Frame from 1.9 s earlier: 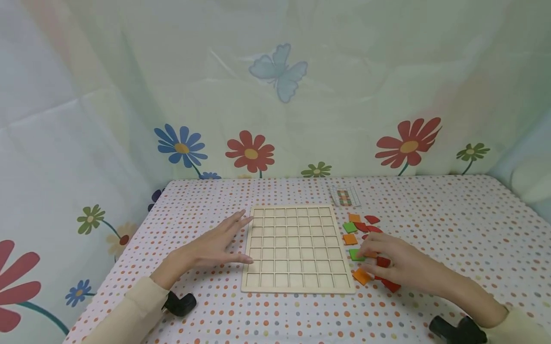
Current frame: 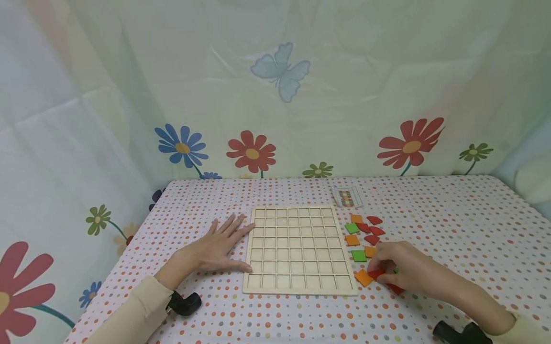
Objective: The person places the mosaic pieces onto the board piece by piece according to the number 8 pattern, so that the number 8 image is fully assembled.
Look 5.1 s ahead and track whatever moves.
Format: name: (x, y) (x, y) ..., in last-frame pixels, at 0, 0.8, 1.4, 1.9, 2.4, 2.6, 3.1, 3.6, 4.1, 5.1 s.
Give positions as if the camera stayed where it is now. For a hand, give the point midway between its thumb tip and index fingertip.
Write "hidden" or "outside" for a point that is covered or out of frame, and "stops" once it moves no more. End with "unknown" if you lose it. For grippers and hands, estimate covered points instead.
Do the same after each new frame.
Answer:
red quarter-circle tile: (375, 273) (310, 224) (283, 218) stops
right hand: (383, 278) (319, 225) (294, 215) (291, 216) (292, 216) (292, 216) (292, 218) (292, 219) (294, 219) (355, 269)

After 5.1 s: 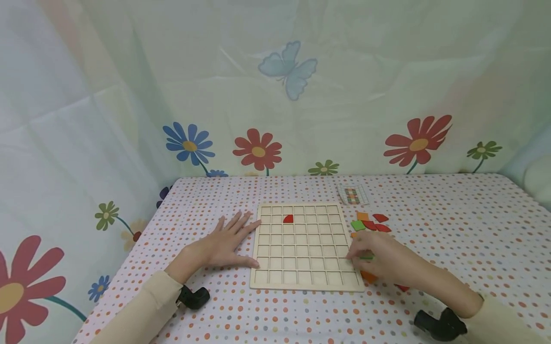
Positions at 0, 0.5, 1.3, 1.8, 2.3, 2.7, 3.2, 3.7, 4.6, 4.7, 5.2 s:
orange square tile: (368, 277) (370, 271) (374, 271) (375, 270) (346, 238) (316, 218) (300, 218) stops
right hand: (360, 266) (377, 276) (380, 275) (381, 274) (353, 241) (326, 218) (310, 215) (309, 215) (309, 215) (309, 216) (316, 217)

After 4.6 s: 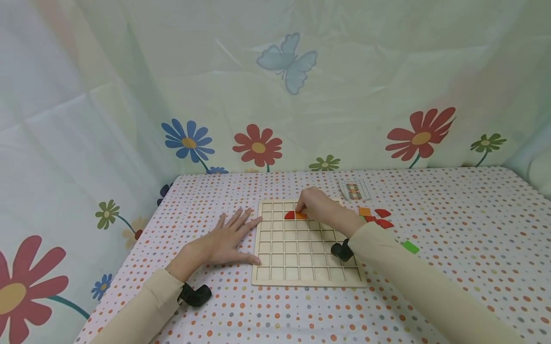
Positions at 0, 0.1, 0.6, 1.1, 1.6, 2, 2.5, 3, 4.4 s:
red quarter-circle tile: (406, 280) (406, 280) (406, 280) (406, 280) (405, 278) (406, 282) (407, 282) (405, 283) (315, 214)
right hand: (310, 212) (310, 212) (318, 213) (360, 252) (404, 281) (409, 284) (414, 285) (412, 286) (324, 212)

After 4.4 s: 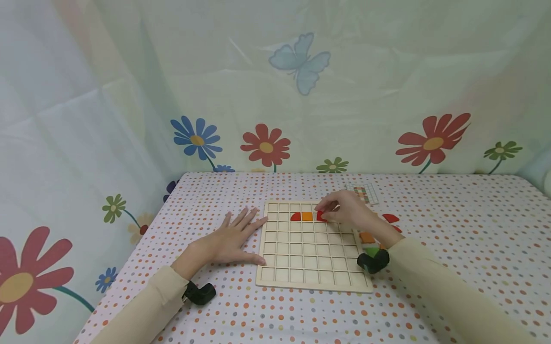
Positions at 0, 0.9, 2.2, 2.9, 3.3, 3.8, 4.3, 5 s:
green square tile: (371, 252) (371, 252) (371, 252) (373, 256) (375, 257) (373, 254) (342, 230) (320, 226)
right hand: (330, 214) (328, 214) (364, 249) (383, 259) (383, 260) (382, 258) (351, 229) (330, 223)

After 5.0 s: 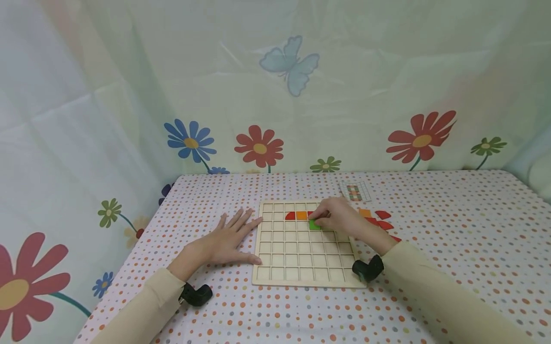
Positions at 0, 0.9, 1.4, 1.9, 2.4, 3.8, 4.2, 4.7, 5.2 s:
green square tile: (413, 271) (413, 271) (413, 271) (413, 271) (413, 266) (418, 273) (401, 262) (313, 222) (289, 222)
right hand: (324, 221) (322, 223) (324, 223) (357, 241) (416, 270) (424, 275) (405, 267) (326, 227) (299, 221)

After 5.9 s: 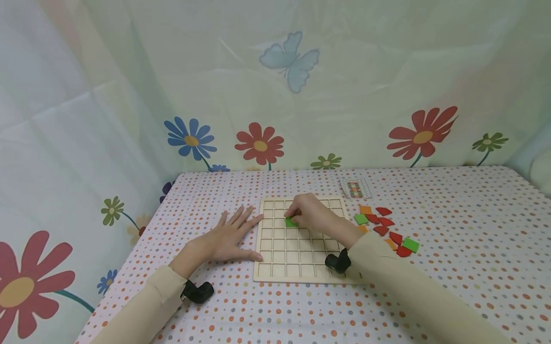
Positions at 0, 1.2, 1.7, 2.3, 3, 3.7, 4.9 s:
red quarter-circle tile: (404, 251) (404, 251) (404, 251) (404, 251) (405, 255) (401, 257) (292, 230)
right hand: (300, 220) (301, 223) (334, 238) (398, 256) (412, 258) (405, 262) (300, 229)

